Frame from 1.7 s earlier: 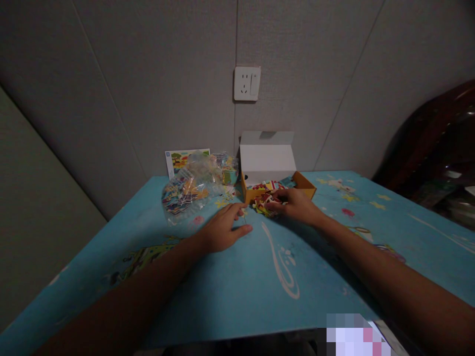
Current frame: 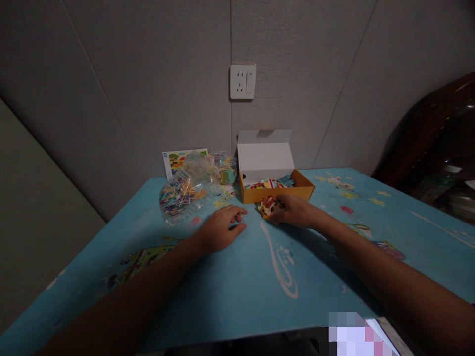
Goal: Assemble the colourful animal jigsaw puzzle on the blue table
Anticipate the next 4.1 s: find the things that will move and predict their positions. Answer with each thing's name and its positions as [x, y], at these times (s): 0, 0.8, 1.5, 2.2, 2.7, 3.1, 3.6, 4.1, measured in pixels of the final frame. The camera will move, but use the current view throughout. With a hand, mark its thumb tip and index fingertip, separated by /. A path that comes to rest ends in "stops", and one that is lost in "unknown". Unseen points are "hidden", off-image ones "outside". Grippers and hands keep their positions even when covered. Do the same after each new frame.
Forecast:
yellow cardboard puzzle box: [272, 182] [272, 182] [273, 198] [277, 204] [280, 207] [283, 220] [274, 212] [275, 207]
small stack of red and yellow jigsaw pieces: [268, 208] [288, 170] [272, 202] [272, 202] [272, 202] hidden hidden hidden
left hand: [244, 226]/[247, 215] [243, 227]/[247, 218] [241, 223]/[247, 211] [245, 223]/[241, 211] [241, 221]/[232, 190] [232, 245]/[253, 205] [239, 219]/[240, 196] [234, 207]/[231, 185]
right hand: [273, 219]/[275, 213] [286, 175]/[288, 168] [276, 204]/[282, 210] [303, 174]/[303, 171] [343, 155]/[320, 158] [285, 195]/[285, 198] [287, 184]/[287, 187] [294, 176]/[289, 180]

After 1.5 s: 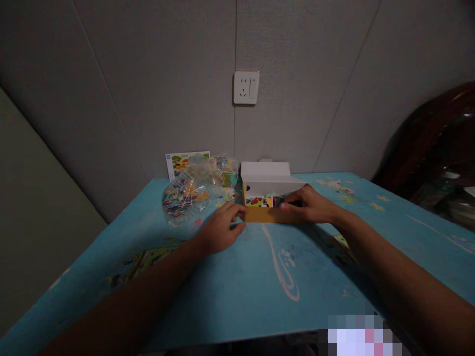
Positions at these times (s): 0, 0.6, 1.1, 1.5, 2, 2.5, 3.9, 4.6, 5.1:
yellow cardboard puzzle box: [275, 201] [278, 206] [281, 210] [284, 223] [275, 215] [276, 210] [317, 178] [318, 174] [316, 177]
plastic bag of bluish puzzle pieces: [185, 197] [185, 197] [185, 197] [185, 197] [185, 197] [185, 197] [185, 197] [184, 194] [253, 202]
left hand: [242, 225]/[248, 213] [247, 225]/[243, 213] [243, 223]/[234, 192] [234, 247]/[254, 207] [241, 221]/[242, 198] [236, 209]/[233, 187] [231, 214]/[226, 193] [211, 202]/[208, 184] [242, 222]/[253, 221]
right hand: [277, 207]/[283, 213] [303, 177]/[303, 174] [343, 160]/[321, 163] [286, 198]/[286, 201] [288, 187]/[288, 190] [295, 180]/[290, 184] [307, 187]/[314, 173] [290, 188]/[295, 174] [257, 202]/[255, 201]

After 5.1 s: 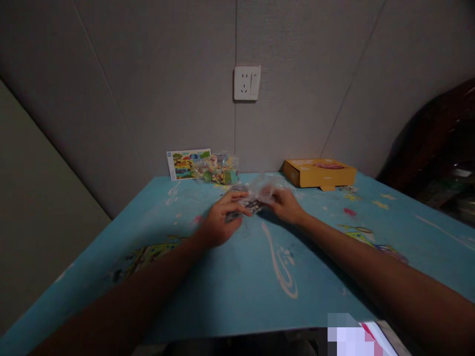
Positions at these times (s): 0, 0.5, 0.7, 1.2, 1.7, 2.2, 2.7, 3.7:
plastic bag of bluish puzzle pieces: [252, 200] [303, 162] [303, 163] [310, 163] stops
clear plastic bag for the animal puzzle: [216, 169] [216, 169] [216, 169] [216, 169] [228, 198] [236, 201] [235, 191] [239, 198]
pile of colourful animal jigsaw pieces: [217, 171] [217, 171] [217, 171] [217, 171] [191, 188] [223, 168] [233, 150] [214, 165]
left hand: [242, 220]/[252, 219] [230, 207]/[236, 197] [228, 207]/[235, 198] [220, 203]/[218, 189] [198, 180]/[199, 182] [220, 198]/[222, 205] [220, 195]/[222, 197] [221, 189]/[219, 194]
right hand: [257, 200]/[256, 199] [319, 157]/[320, 159] [313, 164]/[316, 166] [244, 176]/[252, 165] [243, 201]/[238, 190] [269, 189]/[259, 177] [235, 230]/[223, 209] [260, 179]/[265, 189]

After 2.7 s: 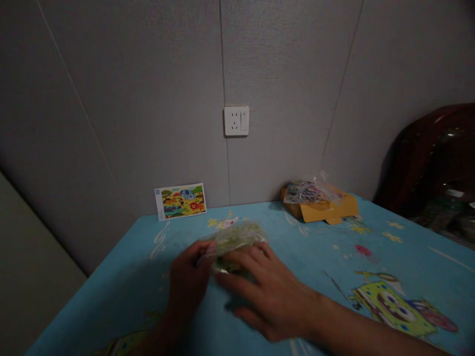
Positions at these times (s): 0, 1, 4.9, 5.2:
clear plastic bag for the animal puzzle: [234, 245] [239, 252] [287, 193] [285, 198]
pile of colourful animal jigsaw pieces: [232, 252] [213, 272] [334, 236] [337, 237]
left hand: [215, 250]/[218, 250] [216, 241]/[215, 244] [292, 193]/[294, 190] unknown
right hand: [236, 305]/[220, 276] [261, 228]/[267, 236] [256, 228]/[251, 219] [257, 230]/[252, 220]

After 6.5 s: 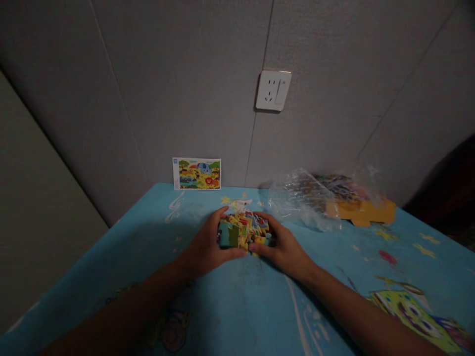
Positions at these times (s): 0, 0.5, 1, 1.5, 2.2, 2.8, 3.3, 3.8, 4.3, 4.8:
clear plastic bag for the animal puzzle: [304, 200] [304, 200] [304, 200] [304, 200] [304, 200] [304, 200] [304, 200] [292, 201] [451, 187] [438, 225]
pile of colourful animal jigsaw pieces: [244, 231] [245, 233] [243, 233] [250, 231] [244, 243] [236, 243] [243, 259] [250, 265] [251, 266] [247, 275]
left hand: [241, 254]/[231, 210] [241, 253]/[237, 218] [232, 234]/[230, 215] [234, 244]/[235, 223] [246, 263]/[243, 222] [238, 239]/[225, 207] [245, 278]/[243, 228] [249, 299]/[263, 255] [246, 292]/[257, 243] [238, 264]/[254, 247]
right hand: [248, 247]/[251, 215] [250, 247]/[250, 219] [251, 248]/[251, 221] [260, 235]/[265, 214] [244, 257]/[252, 212] [253, 235]/[248, 216] [247, 268]/[238, 228] [282, 216]/[293, 194] [433, 198]/[441, 194] [392, 200]/[409, 191]

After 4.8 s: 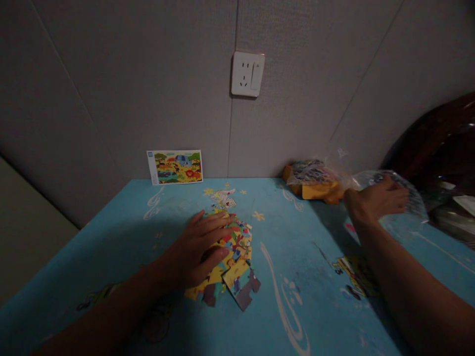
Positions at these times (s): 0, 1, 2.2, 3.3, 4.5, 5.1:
clear plastic bag for the animal puzzle: [390, 196] [382, 203] stops
pile of colourful animal jigsaw pieces: [229, 259] [223, 239] [220, 236] [218, 252] stops
left hand: [220, 251]/[235, 233] [220, 252]/[220, 221] [212, 230]/[216, 218] [213, 235]/[210, 238] [202, 228]/[206, 212] [207, 222]/[209, 212]
right hand: [356, 178]/[369, 169] [234, 233]/[233, 217] [237, 235]/[226, 209] [236, 233]/[229, 224] [231, 242]/[223, 226] [235, 236]/[226, 222]

